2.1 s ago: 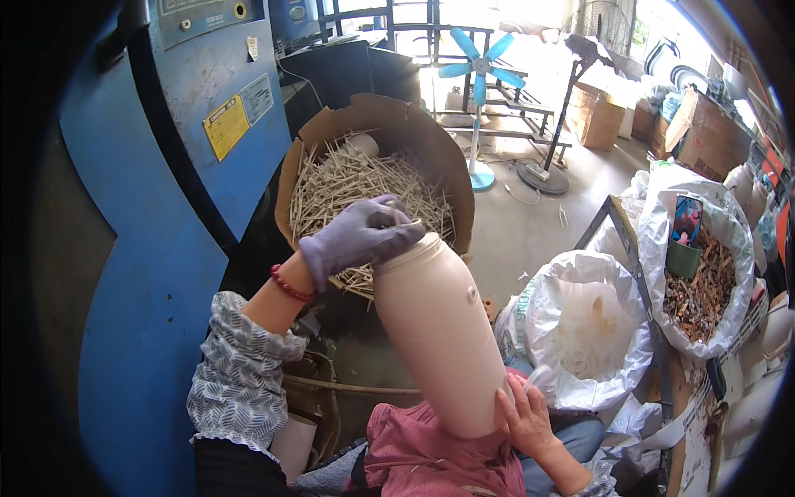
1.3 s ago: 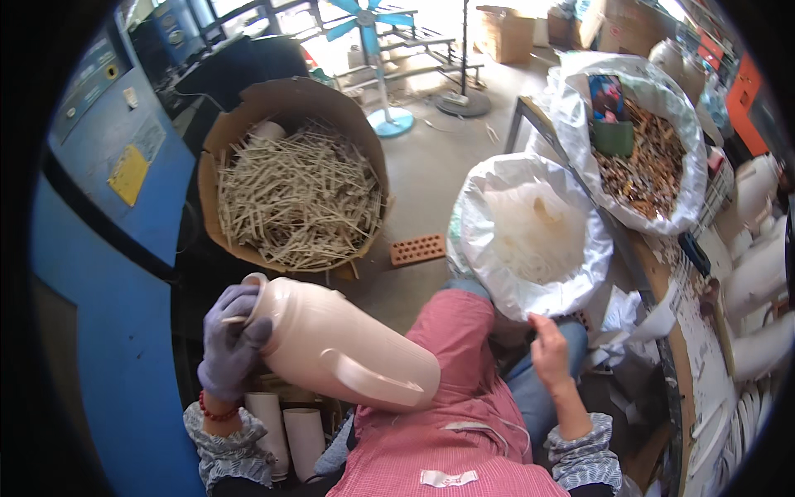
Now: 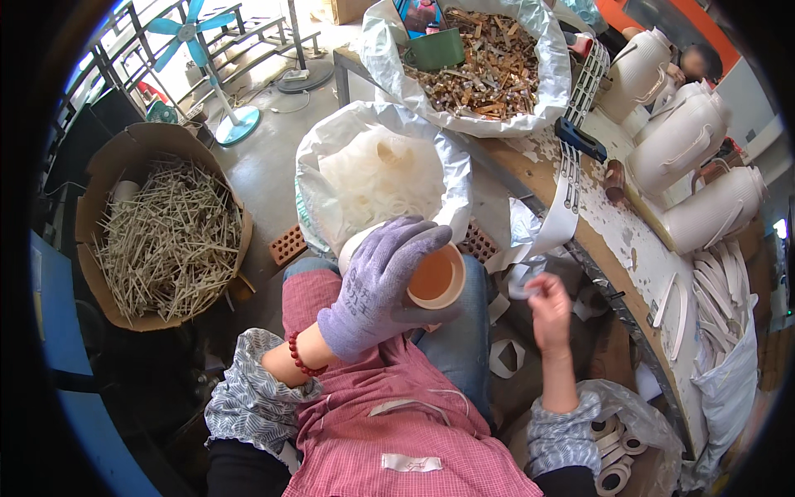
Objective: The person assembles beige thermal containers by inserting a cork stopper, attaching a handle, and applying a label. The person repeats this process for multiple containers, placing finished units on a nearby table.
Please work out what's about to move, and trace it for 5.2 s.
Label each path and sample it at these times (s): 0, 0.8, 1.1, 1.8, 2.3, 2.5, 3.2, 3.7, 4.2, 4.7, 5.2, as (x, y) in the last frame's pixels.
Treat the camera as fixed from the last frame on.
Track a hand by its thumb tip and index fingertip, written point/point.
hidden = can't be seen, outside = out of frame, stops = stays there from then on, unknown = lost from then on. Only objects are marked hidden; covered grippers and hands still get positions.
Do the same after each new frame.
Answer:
beige thermos body: (400, 265) (404, 268) (402, 275) (398, 286) (413, 292) (417, 295) (362, 295) (355, 296) stops
translucent sealing ring: (524, 283) (440, 264) (438, 272) (446, 289) hidden hidden hidden hidden hidden hidden hidden
black label sticker: hidden hidden hidden hidden hidden hidden hidden hidden (400, 298) (351, 301) (350, 291)
left hand: (449, 310)/(448, 232) (420, 314)/(409, 273) (413, 324)/(406, 283) (415, 333)/(422, 311) (400, 337)/(437, 321) (402, 310)/(424, 304) (332, 211)/(327, 186) (335, 231)/(337, 202) (339, 267)/(338, 221) (330, 273)/(332, 233) (338, 284)/(333, 231)
right hand: (530, 299)/(534, 282) (469, 263)/(465, 250) (463, 281)/(455, 267) (467, 323)/(454, 313) (464, 341)/(448, 337) (547, 211)/(541, 194) (582, 191)/(583, 185) (584, 189)/(586, 185) (412, 290)/(420, 287) (364, 294)/(370, 293) (362, 285)/(371, 285)

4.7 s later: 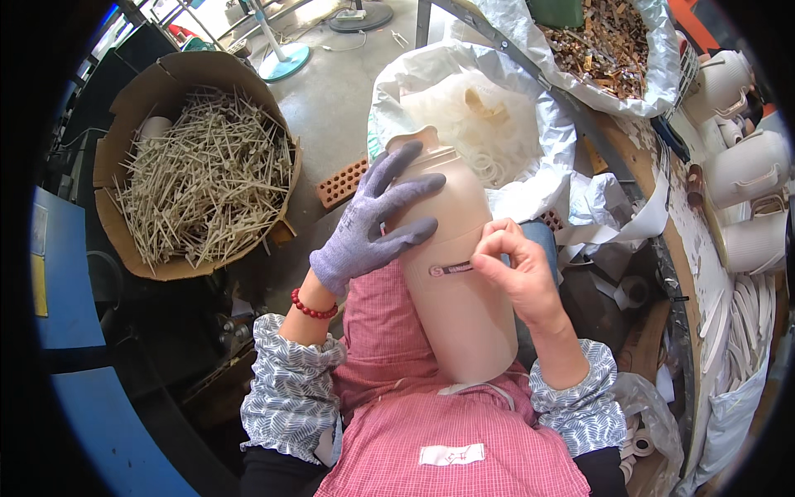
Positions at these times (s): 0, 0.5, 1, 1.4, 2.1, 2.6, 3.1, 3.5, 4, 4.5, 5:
beige thermos body: (453, 267) (455, 263) (455, 270) (397, 312) (491, 349) (474, 356) (464, 357) (475, 349) (495, 316) (480, 330) (458, 327)
black label sticker: (452, 268) (449, 256) (446, 242) hidden hidden hidden hidden hidden hidden hidden hidden
copper trim strip: hidden hidden hidden hidden hidden (485, 268) (470, 286) hidden hidden hidden hidden
left hand: (427, 232)/(440, 184) (435, 247)/(440, 182) (431, 242)/(432, 178) (344, 287)/(339, 263) (504, 272)/(498, 242) (473, 293)/(481, 258) (457, 305)/(461, 276) (465, 286)/(459, 280) (456, 354)/(487, 319) (439, 377)/(471, 346) (425, 388)/(440, 353)
right hand: (472, 263)/(476, 261) (466, 251)/(474, 251) (469, 231)/(482, 211) (559, 117)/(552, 106) (573, 132)/(579, 99) (502, 275)/(499, 257) (495, 294)/(489, 276) (493, 288)/(482, 273) (593, 59)/(584, 54) (612, 45)/(611, 40) (456, 384)/(461, 365)

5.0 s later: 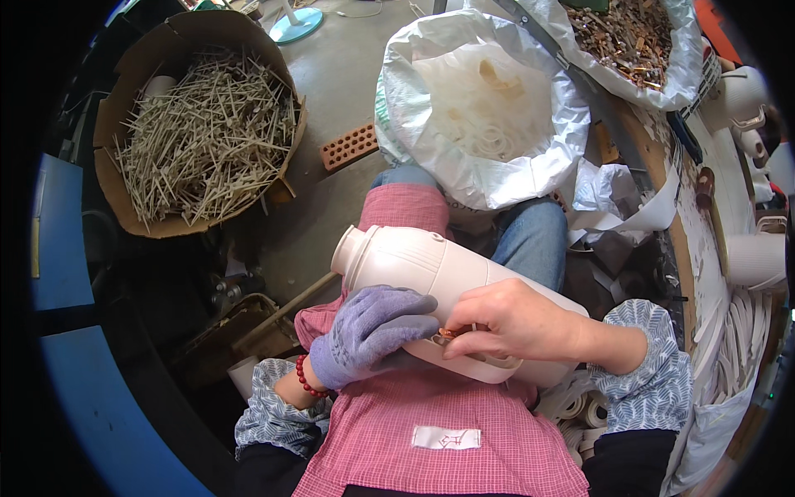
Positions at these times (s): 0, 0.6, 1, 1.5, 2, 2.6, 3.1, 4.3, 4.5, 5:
beige thermos body: (453, 296) (455, 296) (477, 301) (473, 303) (475, 305) (548, 346) (509, 279) (460, 242) (467, 238) (461, 329)
copper trim strip: (450, 333) (454, 341) (472, 348) (454, 355) (459, 361) (567, 320) (537, 203) (409, 163) (412, 163) (497, 405)
round beige base cap: hidden hidden hidden hidden hidden hidden hidden (609, 228) (615, 246) hidden
left hand: (414, 358)/(433, 321) (413, 359)/(440, 334) (423, 357)/(460, 340) (421, 369)/(436, 341) (420, 370)/(450, 347) (470, 268)/(474, 229) (455, 170)/(465, 171) (285, 222)/(316, 231) (326, 245)/(329, 230) (450, 487)/(543, 448)
right hand: (447, 357)/(454, 336) (443, 374)/(458, 345) (476, 365)/(479, 346) (472, 366)/(471, 360) (472, 372)/(469, 361) (572, 334)/(585, 320) (565, 409)/(578, 406) (595, 264)/(620, 222) (585, 298)/(618, 253) (478, 254)/(462, 259)

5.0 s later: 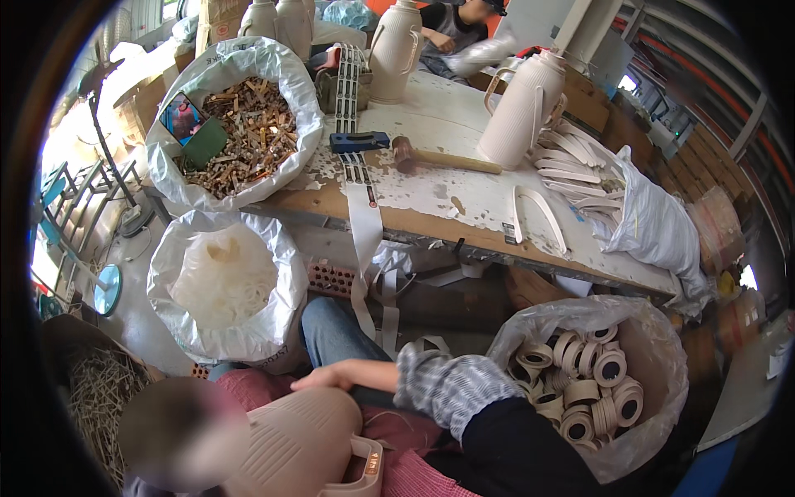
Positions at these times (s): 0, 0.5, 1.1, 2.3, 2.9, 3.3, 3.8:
beige thermos body: (286, 447) (246, 370) (275, 432) (287, 465) (288, 454) (236, 450) (538, 145)
beige U-shaped carrying handle: (537, 216) (540, 203) (227, 311) (237, 378) (194, 370) (117, 448) (512, 123)
left hand: outside/(210, 486) (196, 380)/(171, 357) (338, 493)/(306, 484) (259, 434)/(265, 420) (222, 442)/(222, 420) (154, 456)/(169, 444) (266, 382)/(273, 365)
right hand: (290, 384)/(292, 394) (558, 212)/(563, 214) (285, 344)/(268, 332) (300, 379)/(286, 377) (263, 379)/(250, 382) (218, 370)/(190, 332) (575, 170)/(582, 172)

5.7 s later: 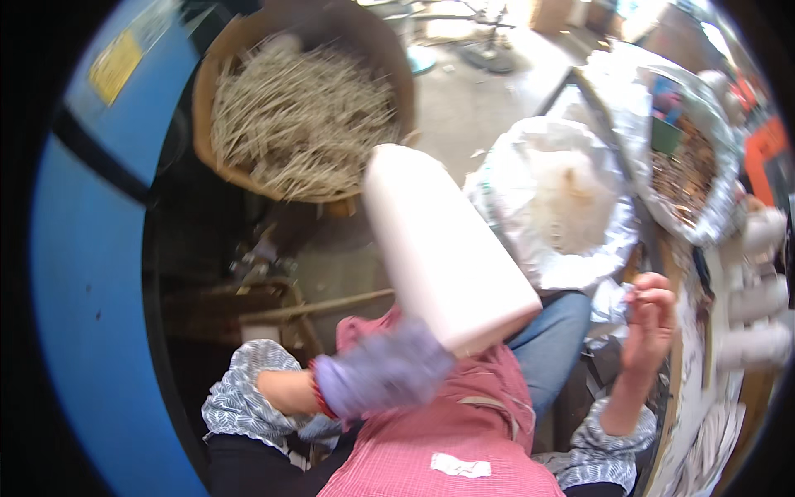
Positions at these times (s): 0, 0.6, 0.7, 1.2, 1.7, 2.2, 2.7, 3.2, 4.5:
beige thermos body: (445, 251) (564, 299) (567, 303) (574, 292) (582, 290) (549, 311) (549, 332) (543, 322) (545, 316)
black label sticker: hidden (556, 334) (567, 310) (583, 285) (581, 287) (574, 293) (557, 327) (549, 322) (560, 322)
left hand: (416, 363)/(415, 359) (571, 264)/(596, 234) (567, 268)/(589, 249) (573, 258)/(579, 249) (587, 265)/(603, 215) (616, 223)/(597, 218) (617, 233)/(593, 220) (598, 223)/(576, 215) (594, 228)/(579, 217)
right hand: (641, 308)/(639, 305) (566, 338)/(571, 334) (581, 315)/(585, 314) (595, 294)/(596, 295) (594, 294)/(594, 297) (588, 300)/(589, 306) (577, 335)/(583, 334) (561, 333)/(575, 327) (570, 335)/(585, 336)

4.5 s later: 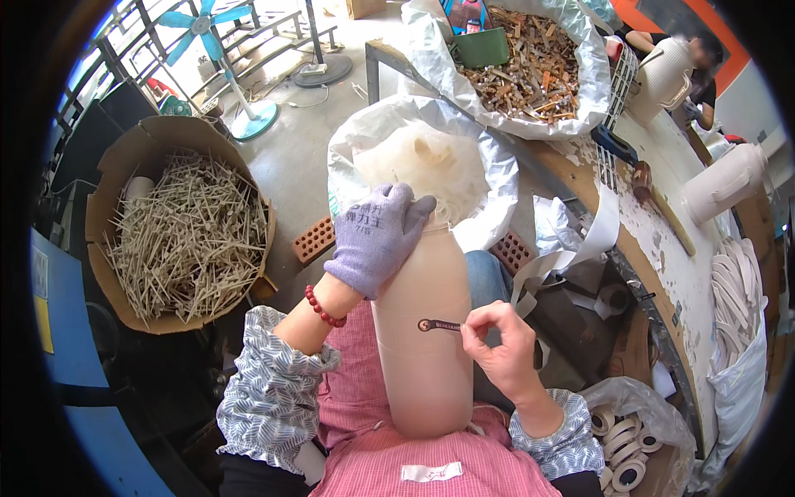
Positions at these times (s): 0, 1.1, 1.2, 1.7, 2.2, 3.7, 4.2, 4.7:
beige thermos body: (424, 326) (424, 333) (421, 334) (265, 350) (259, 353) (448, 259) (463, 253) (458, 255)
black label sticker: (440, 326) (436, 336) (420, 369) hidden hidden hidden hidden hidden
translucent sealing ring: hidden hidden hidden hidden hidden (518, 205) (541, 236) hidden
left hand: (424, 208)/(404, 206) (418, 215)/(402, 213) (364, 218)/(368, 227) (155, 341)/(139, 310) (170, 343)/(176, 350) (482, 294)/(472, 205) (524, 275)/(532, 196) (516, 290)/(540, 216)
right hand: (462, 329)/(475, 325) (454, 285)/(466, 256) (442, 277)/(439, 258) (373, 240)/(365, 237) (453, 191)/(451, 182) (526, 197)/(516, 211) (537, 249)/(529, 229) (512, 274)/(507, 267)

